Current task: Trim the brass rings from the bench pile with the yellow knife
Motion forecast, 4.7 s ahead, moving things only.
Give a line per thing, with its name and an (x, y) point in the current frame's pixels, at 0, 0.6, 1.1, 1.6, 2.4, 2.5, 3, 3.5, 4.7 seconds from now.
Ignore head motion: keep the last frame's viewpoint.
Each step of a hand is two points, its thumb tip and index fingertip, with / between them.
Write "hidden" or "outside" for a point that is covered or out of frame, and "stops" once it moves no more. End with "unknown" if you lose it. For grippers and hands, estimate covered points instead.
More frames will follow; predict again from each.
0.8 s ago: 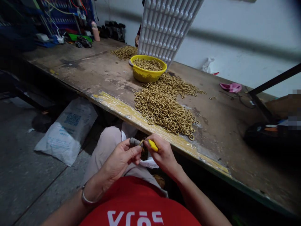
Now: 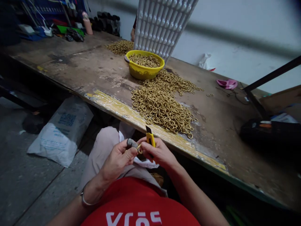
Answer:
yellow utility knife: (150, 137) (155, 136) (158, 141) (154, 150) (160, 129) (153, 126) (155, 119) (154, 137) (150, 125)
brass ring: (140, 149) (140, 145) (140, 148) (140, 146) (140, 146) (138, 145) (127, 147) hidden hidden
brass ring: hidden hidden hidden hidden hidden hidden hidden (140, 139) (130, 143)
left hand: (136, 149)/(137, 151) (140, 146)/(139, 147) (140, 147)/(138, 150) (139, 147)/(139, 151) (138, 149)/(137, 153) (136, 143)/(134, 149) (132, 134)/(133, 142) (140, 143)/(141, 143) (132, 144)/(130, 149)
right hand: (143, 142)/(140, 146) (140, 144)/(142, 146) (143, 147)/(144, 147) (147, 149)/(143, 149) (163, 135)/(158, 133) (158, 129)/(155, 128) (150, 120)/(151, 124) (142, 138)/(142, 142) (153, 127)/(152, 126)

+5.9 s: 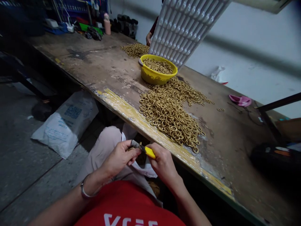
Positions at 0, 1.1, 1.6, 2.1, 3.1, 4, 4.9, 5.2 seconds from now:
yellow utility knife: (149, 152) (154, 124) (157, 126) (148, 146) (158, 136) (148, 143) (144, 153) (145, 153)
brass ring: (140, 145) (132, 152) hidden hidden hidden hidden hidden hidden
brass ring: hidden hidden hidden (137, 144) (138, 158) hidden hidden hidden
left hand: (143, 149)/(138, 153) (138, 142)/(138, 149) (141, 149)/(139, 150) (139, 148)/(136, 149) (139, 165)/(133, 167) (139, 146)/(136, 146) (142, 152)/(138, 155) (139, 151)/(135, 155)
right hand: (150, 153)/(144, 152) (159, 128)/(158, 127) (156, 129)/(157, 130) (138, 144)/(140, 148) (161, 140)/(157, 137) (138, 142)/(138, 148) (148, 156)/(142, 154) (151, 154)/(144, 151)

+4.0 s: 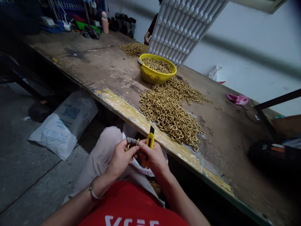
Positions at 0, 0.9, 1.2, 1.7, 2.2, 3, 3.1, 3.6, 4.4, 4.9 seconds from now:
yellow utility knife: (150, 143) (145, 153) (146, 153) (151, 120) (152, 117) (160, 136) (161, 137) (162, 143) (153, 162) (165, 152)
brass ring: hidden hidden hidden hidden hidden (146, 138) (147, 138) (148, 145) (149, 157) (161, 187)
left hand: (140, 145)/(138, 146) (144, 152)/(139, 154) (141, 151)/(137, 155) (143, 147)/(141, 148) (139, 149)/(140, 148) (145, 143)/(144, 139) (146, 144)/(145, 142) (149, 149)/(147, 151) (149, 163)/(145, 169) (159, 190)/(148, 196)
right hand: (140, 142)/(139, 147) (149, 156)/(143, 153) (152, 153)/(145, 151) (156, 125)/(153, 123) (149, 119)/(149, 122) (149, 137)/(151, 144) (150, 138)/(152, 146) (151, 145)/(151, 145) (156, 165)/(152, 164) (166, 155)/(163, 154)

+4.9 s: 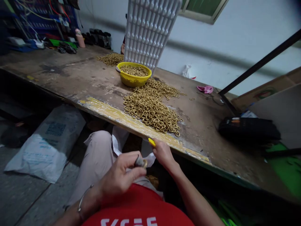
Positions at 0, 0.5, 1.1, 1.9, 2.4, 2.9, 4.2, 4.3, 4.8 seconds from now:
yellow utility knife: (152, 143) (133, 118) (139, 126) (144, 147) (144, 142) (132, 114) (141, 149) (140, 149) (147, 121)
brass ring: hidden hidden (128, 131) (137, 143) (135, 144) (130, 141) hidden hidden hidden
left hand: (143, 166)/(136, 174) (132, 146)/(132, 147) (127, 133)/(129, 134) (137, 146)/(135, 149) (135, 147)/(132, 152) (132, 141)/(128, 142) (135, 145)/(133, 148) (134, 146)/(133, 148) (131, 140)/(130, 146)
right hand: (153, 144)/(151, 144) (138, 121)/(135, 120) (131, 128)/(133, 132) (140, 148)/(138, 152) (152, 145)/(148, 143) (138, 115)/(137, 115) (144, 149)/(140, 148) (144, 147)/(140, 147) (151, 124)/(150, 124)

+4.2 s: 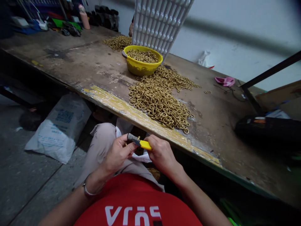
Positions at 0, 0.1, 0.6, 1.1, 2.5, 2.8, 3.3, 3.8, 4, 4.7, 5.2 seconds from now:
yellow utility knife: (145, 145) (144, 145) (154, 116) (153, 124) (162, 119) (162, 113) (149, 134) (147, 148) (146, 147) (154, 127) (158, 118)
left hand: (139, 143)/(136, 145) (138, 143)/(137, 144) (135, 136)/(133, 141) (136, 131)/(134, 134) (138, 141)/(134, 149) (134, 135)/(136, 137) (136, 140)/(133, 144) (138, 144)/(134, 146) (139, 143)/(136, 146) (130, 145)/(129, 149) (134, 132)/(133, 138)
right hand: (149, 145)/(144, 144) (148, 144)/(145, 143) (158, 119)/(157, 118) (146, 126)/(149, 130) (166, 123)/(163, 121) (164, 116)/(163, 118) (137, 139)/(139, 143) (148, 149)/(143, 147) (149, 149)/(143, 147) (160, 131)/(155, 128) (159, 120)/(157, 121)

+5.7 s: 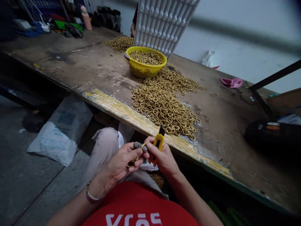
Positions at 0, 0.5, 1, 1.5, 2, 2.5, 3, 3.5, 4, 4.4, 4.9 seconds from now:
yellow utility knife: (159, 143) (149, 152) (166, 123) (171, 118) (153, 143) (148, 151) (151, 140) (161, 121) (152, 139) (152, 145) (147, 153)
brass ring: hidden hidden hidden hidden (139, 144) (136, 145) (138, 151) (133, 144) hidden hidden hidden
brass ring: hidden hidden hidden hidden hidden hidden hidden hidden (141, 142) (144, 153) (141, 149)
left hand: (145, 151)/(144, 152) (143, 150)/(140, 157) (139, 148)/(134, 155) (137, 142)/(138, 151) (140, 150)/(138, 148) (140, 151)/(135, 153) (138, 159)/(134, 159) (135, 144)/(134, 144) (139, 149)/(137, 147) (141, 156)/(142, 158) (141, 153)/(138, 156)
right hand: (147, 143)/(146, 147) (154, 152)/(148, 151) (170, 128)/(168, 126) (164, 120)/(164, 124) (141, 144)/(142, 146) (149, 152)/(143, 152) (159, 143)/(154, 141) (161, 123)/(162, 127) (142, 139)/(148, 146) (143, 146)/(148, 153) (151, 156)/(147, 155)

